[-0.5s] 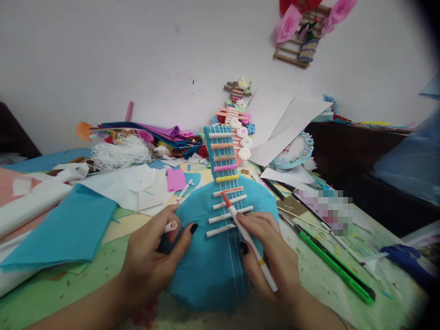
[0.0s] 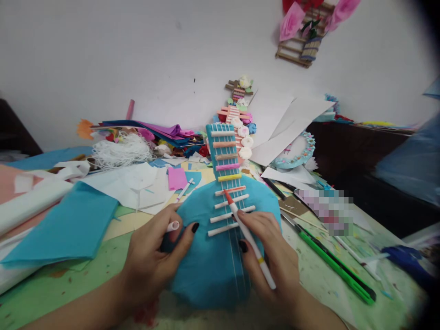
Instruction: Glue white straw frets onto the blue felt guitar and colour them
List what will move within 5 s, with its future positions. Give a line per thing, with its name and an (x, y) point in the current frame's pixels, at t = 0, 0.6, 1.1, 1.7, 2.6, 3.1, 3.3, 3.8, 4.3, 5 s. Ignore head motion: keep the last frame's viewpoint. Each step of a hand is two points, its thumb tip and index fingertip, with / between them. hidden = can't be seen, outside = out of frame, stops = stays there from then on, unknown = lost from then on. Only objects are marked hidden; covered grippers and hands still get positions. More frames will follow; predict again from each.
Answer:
blue felt guitar: (224, 227) (224, 226) (223, 225) (217, 201) (224, 212) (226, 213) (226, 215) (227, 217) stops
white marker with orange-red tip: (250, 240) (243, 240) (254, 234) (292, 235) (301, 209) (314, 226) (315, 225) (316, 227) (319, 238) (316, 241)
white marker cap: (173, 226) (174, 222) (175, 221) (154, 215) (158, 234) (158, 243) (157, 245) (158, 247) (158, 250) (158, 254)
left hand: (189, 223)/(173, 243) (188, 222)/(172, 240) (190, 220)/(174, 238) (177, 209)/(159, 227) (180, 219)/(163, 241) (184, 223)/(161, 251) (183, 224)/(162, 250) (183, 224)/(163, 253) (186, 226)/(163, 255) (185, 227)/(165, 258)
right hand: (248, 244)/(236, 217) (240, 245)/(229, 220) (253, 236)/(242, 210) (277, 239)/(283, 207) (276, 184)/(278, 199) (271, 191)/(278, 206) (275, 191)/(278, 204) (276, 190)/(279, 206) (275, 199)/(277, 214) (272, 202)/(277, 219)

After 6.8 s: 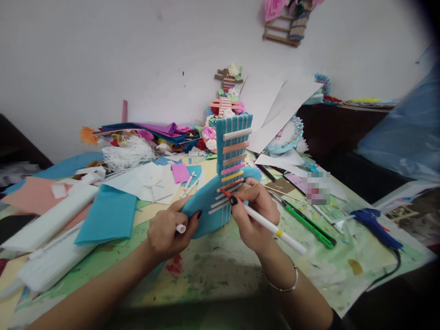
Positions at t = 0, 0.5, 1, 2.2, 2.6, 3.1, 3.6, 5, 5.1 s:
white marker with orange-red tip: (264, 222) (265, 222) (267, 227) (272, 219) (277, 217) (281, 216) (284, 212) (249, 221) (246, 225)
white marker cap: (181, 228) (182, 230) (182, 230) (181, 229) (180, 229) (180, 230) (180, 230) (178, 221) (178, 220)
right hand: (235, 198)/(239, 206) (237, 198)/(239, 206) (236, 202)/(239, 211) (246, 193)/(251, 203) (252, 190)/(254, 199) (255, 190)/(258, 199) (260, 187)/(262, 195) (239, 212)/(226, 198) (237, 216)/(222, 202)

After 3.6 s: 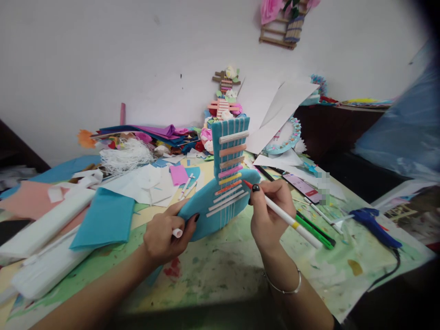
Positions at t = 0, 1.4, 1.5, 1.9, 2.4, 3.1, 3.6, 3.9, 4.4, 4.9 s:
blue felt guitar: (221, 203) (217, 200) (217, 200) (218, 200) (218, 200) (186, 259) (191, 269) stops
white marker with orange-red tip: (282, 214) (246, 224) (243, 227) (247, 225) (243, 227) (269, 187) (233, 208) (233, 208) (233, 210) (234, 215)
white marker cap: (177, 233) (175, 224) (176, 223) (175, 223) (176, 223) (179, 198) (188, 203) stops
left hand: (192, 214)/(181, 235) (188, 209)/(181, 226) (188, 209)/(181, 226) (189, 208)/(180, 226) (188, 209)/(181, 226) (185, 216)/(173, 205) (192, 218)/(183, 207) stops
right hand: (257, 188)/(259, 196) (237, 214)/(223, 200) (234, 218)/(218, 205) (235, 215)/(222, 200) (234, 216)/(218, 203) (246, 191)/(248, 190) (222, 214)/(218, 219) (218, 218)/(220, 222) (218, 221)/(222, 226) (224, 230)/(228, 233)

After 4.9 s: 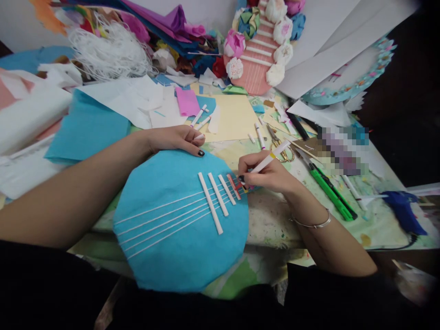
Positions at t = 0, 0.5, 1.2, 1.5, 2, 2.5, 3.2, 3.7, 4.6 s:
right hand: (243, 179)/(248, 184) (245, 190)/(252, 193) (242, 174)/(244, 173) (241, 177)/(244, 175) (242, 174)/(243, 173) (243, 173)/(246, 172) (246, 178)/(247, 177) (244, 178)/(246, 176) (249, 189)/(250, 187)

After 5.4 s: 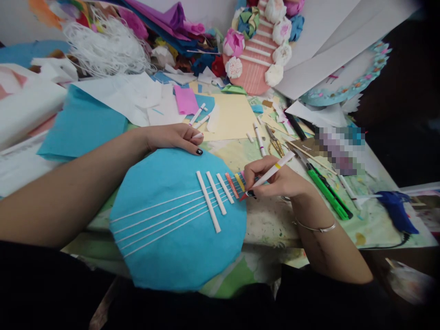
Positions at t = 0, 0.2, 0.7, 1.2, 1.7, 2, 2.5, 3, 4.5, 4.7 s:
white marker with orange-red tip: (267, 176) (266, 174) (267, 172) (271, 164) (271, 174) (262, 174) (267, 180) (265, 177) (259, 168) (260, 171)
right hand: (250, 193)/(253, 191) (249, 191)/(251, 189) (249, 189)/(253, 186) (253, 179)/(251, 174) (270, 179)/(268, 172) (264, 179)/(261, 173) (269, 180)/(266, 177) (267, 178)/(264, 175) (261, 171)/(257, 167) (261, 172)/(257, 169)

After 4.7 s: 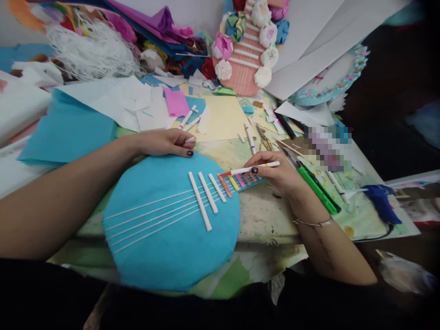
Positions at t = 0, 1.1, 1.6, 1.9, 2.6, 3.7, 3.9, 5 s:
white marker with orange-red tip: (250, 170) (250, 169) (259, 179) (259, 181) (256, 178) (258, 181) (259, 180) (261, 183)
right hand: (251, 171)/(248, 168) (251, 172)/(247, 169) (260, 182)/(257, 178) (262, 182)/(258, 180) (257, 181)/(254, 177) (259, 185)/(255, 181) (259, 184)/(255, 181) (250, 189)/(247, 187)

